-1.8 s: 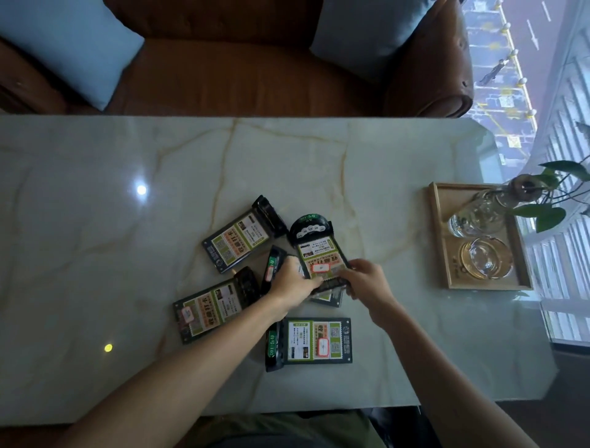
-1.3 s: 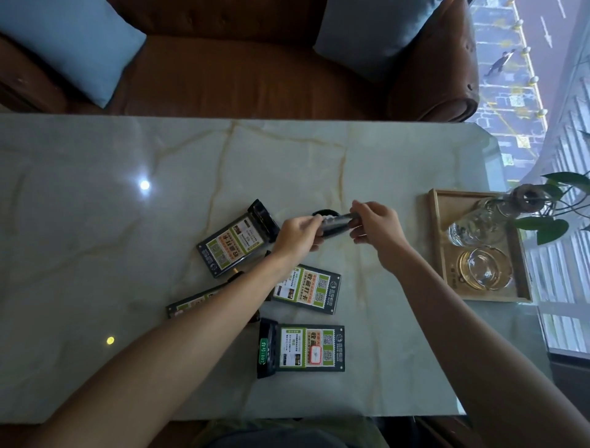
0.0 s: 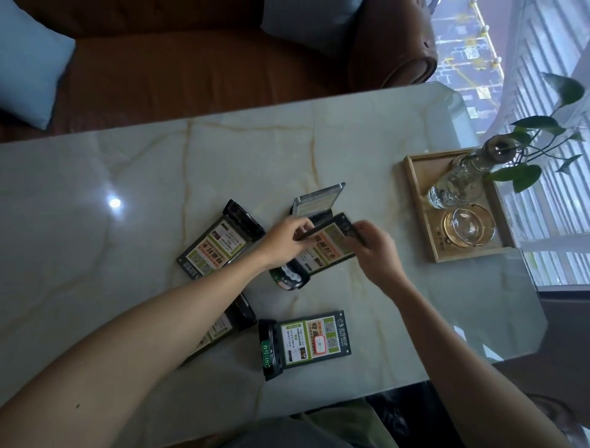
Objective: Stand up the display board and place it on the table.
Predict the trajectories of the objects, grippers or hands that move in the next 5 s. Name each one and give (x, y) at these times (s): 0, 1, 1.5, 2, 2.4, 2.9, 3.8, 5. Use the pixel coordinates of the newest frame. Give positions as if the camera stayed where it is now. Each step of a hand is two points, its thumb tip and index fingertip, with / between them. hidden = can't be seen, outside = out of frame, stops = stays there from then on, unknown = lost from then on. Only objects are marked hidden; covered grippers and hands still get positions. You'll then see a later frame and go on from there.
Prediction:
acrylic display board with black base: (305, 342) (306, 342) (312, 333) (336, 295) (330, 304) stops
acrylic display board with black base: (221, 326) (221, 326) (221, 326) (221, 326) (221, 326) (187, 342) (213, 326) (139, 317)
left hand: (318, 241)/(313, 238) (311, 322)/(307, 301) (311, 320)/(316, 314) (322, 295)/(314, 294) (311, 302)/(308, 298) (196, 308)/(173, 276) (186, 344)/(158, 321) (139, 294)/(133, 270)
right hand: (348, 241)/(349, 238) (337, 338)/(355, 337) (335, 336)/(336, 331) (360, 294)/(362, 290) (349, 310)/(357, 302) (205, 324)/(205, 300) (216, 313)/(208, 312) (207, 259)/(193, 256)

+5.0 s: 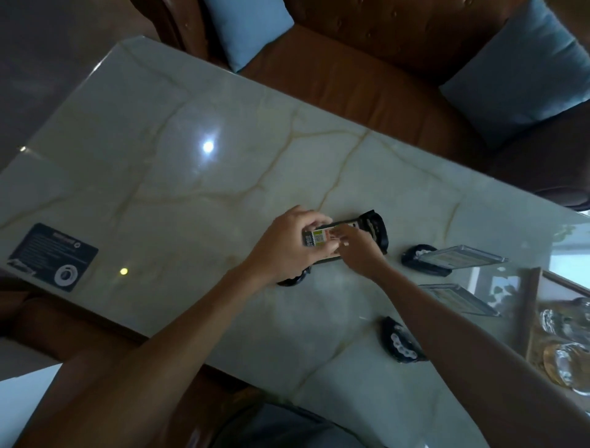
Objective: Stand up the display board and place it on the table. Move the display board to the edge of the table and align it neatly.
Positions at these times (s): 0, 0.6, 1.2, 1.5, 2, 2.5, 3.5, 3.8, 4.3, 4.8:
acrylic display board with black base: (450, 259) (450, 259) (450, 259) (450, 259) (450, 259) (450, 259) (456, 262) (478, 242) (560, 211) (587, 204)
acrylic display board with black base: (456, 299) (456, 299) (456, 299) (456, 299) (456, 299) (456, 299) (477, 299) (525, 268) outside outside
acrylic display board with black base: (355, 233) (341, 241) (347, 226) (359, 221) (359, 259) (351, 263) stops
left hand: (334, 244)/(332, 223) (325, 245)/(319, 219) (331, 214)/(327, 204) (360, 199)/(365, 191) (376, 253)/(383, 254) (434, 256)/(435, 244) (486, 258)/(491, 256) (518, 226)/(521, 226) outside outside
right hand: (343, 245)/(331, 235) (350, 238)/(339, 217) (366, 215)/(363, 206) (372, 219)/(380, 216) (382, 267)/(380, 268) (492, 272)/(477, 257) (526, 297)/(516, 293) (578, 261)/(566, 252) outside outside

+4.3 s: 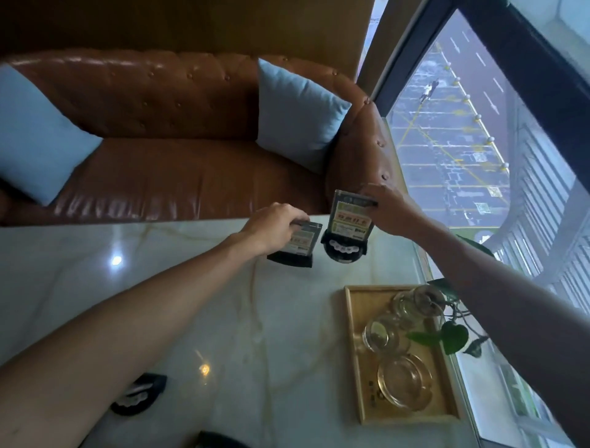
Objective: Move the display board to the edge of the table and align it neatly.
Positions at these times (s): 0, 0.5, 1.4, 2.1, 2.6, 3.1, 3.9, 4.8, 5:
acrylic display board with black base: (298, 243) (338, 217) stops
acrylic display board with black base: (349, 225) (385, 215) (388, 221) (396, 219) stops
acrylic display board with black base: (221, 441) (221, 441) (221, 441) (221, 441) (221, 441) (234, 415) (294, 236) (284, 229) (292, 224)
acrylic display board with black base: (136, 394) (136, 394) (136, 394) (136, 394) (130, 388) (136, 382) (241, 238) (242, 227) (242, 227)
left hand: (300, 224)/(312, 224) (340, 201)/(350, 199) (300, 229)/(298, 214) (150, 381)/(156, 341) (94, 413)/(109, 366) (108, 383)/(119, 373) (230, 222)/(244, 218) (197, 238)/(199, 222) (138, 273)/(140, 253)
right hand: (372, 208)/(359, 200) (413, 199)/(400, 191) (391, 201)/(405, 183) (187, 400)/(207, 353) outside (217, 424)/(224, 431) (288, 212)/(295, 222) (260, 216)/(263, 190) (199, 251)/(202, 220)

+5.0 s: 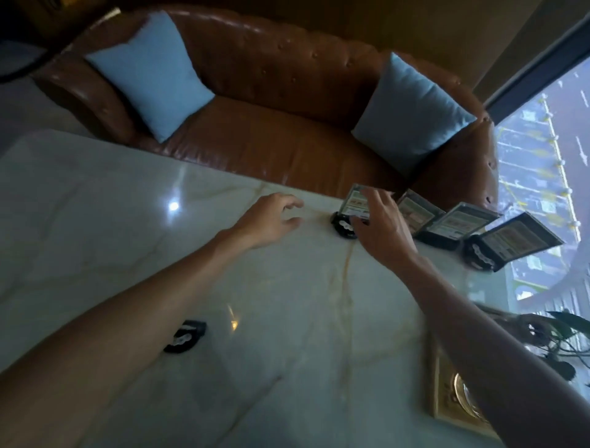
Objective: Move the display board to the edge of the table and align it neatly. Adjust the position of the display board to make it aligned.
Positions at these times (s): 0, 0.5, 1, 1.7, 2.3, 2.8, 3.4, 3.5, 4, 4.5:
acrylic display board with black base: (455, 225) (455, 225) (455, 225) (455, 225) (455, 225) (455, 225) (463, 228) (462, 228) (459, 241) (472, 230)
acrylic display board with black base: (510, 241) (510, 241) (510, 241) (510, 241) (510, 241) (510, 241) (502, 244) (498, 242) (496, 244) (502, 241)
acrylic display board with black base: (183, 337) (183, 337) (172, 321) (283, 209) (300, 203) (305, 196) stops
left hand: (300, 220)/(300, 204) (149, 288)/(160, 260) (143, 318)/(147, 309) (271, 199)/(278, 194) (293, 188)/(299, 184) (383, 179)/(382, 162) (504, 222)/(490, 195) (504, 223)/(483, 200) (481, 220)/(485, 212) (495, 215)/(500, 215)
right hand: (355, 218)/(363, 192) (192, 309)/(200, 269) (178, 310)/(169, 306) (302, 198)/(293, 193) (321, 191)/(318, 178) (445, 184)/(446, 166) (548, 223)/(550, 217) (548, 232)/(547, 226) (554, 238)/(544, 229) (558, 236)/(537, 221)

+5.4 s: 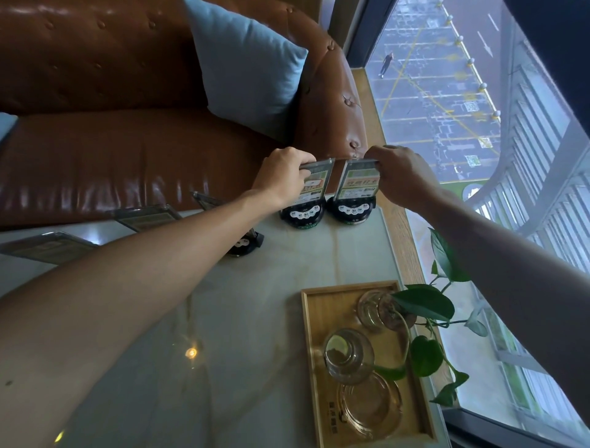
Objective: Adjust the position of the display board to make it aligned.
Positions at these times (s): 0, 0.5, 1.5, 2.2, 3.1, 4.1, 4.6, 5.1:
acrylic display board with black base: (309, 192) (307, 193) (305, 192) (286, 188) stops
acrylic display board with black base: (356, 190) (357, 189) (357, 188) (376, 179) stops
acrylic display board with black base: (226, 220) (226, 220) (226, 220) (228, 224) (243, 200) (226, 203) stops
acrylic display board with black base: (149, 218) (149, 218) (149, 218) (149, 218) (149, 218) (155, 220) (175, 209) (160, 213)
left hand: (307, 171)/(312, 174) (308, 171)/(315, 171) (307, 172)/(315, 161) (203, 207)/(215, 207) (229, 181)/(236, 178) (139, 207)/(143, 203) (159, 193)/(165, 192) (128, 208)/(128, 188)
right hand: (389, 167)/(365, 155) (390, 166)/(370, 159) (370, 175)/(368, 153) (225, 205)/(231, 199) (256, 172)/(256, 173) (168, 193)/(171, 193) (190, 183)/(194, 185) (161, 184)/(163, 158)

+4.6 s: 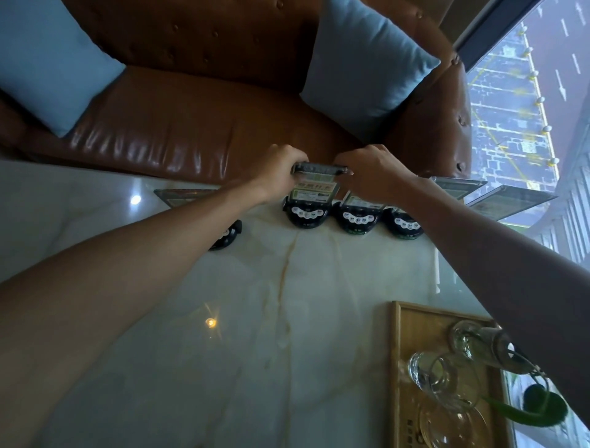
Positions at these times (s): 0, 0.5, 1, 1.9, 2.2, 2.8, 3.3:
acrylic display board with black base: (198, 211) (198, 211) (184, 216) (229, 181) (239, 183) stops
acrylic display board with black base: (313, 194) (298, 195) stops
left hand: (302, 175)/(306, 175) (274, 183)/(273, 163) (172, 209)/(177, 198) (223, 163)/(225, 160) (231, 168)/(233, 165) stops
right hand: (339, 173)/(339, 176) (317, 168)/(321, 143) (206, 204)/(204, 188) (259, 155)/(260, 161) (265, 156)/(264, 162) stops

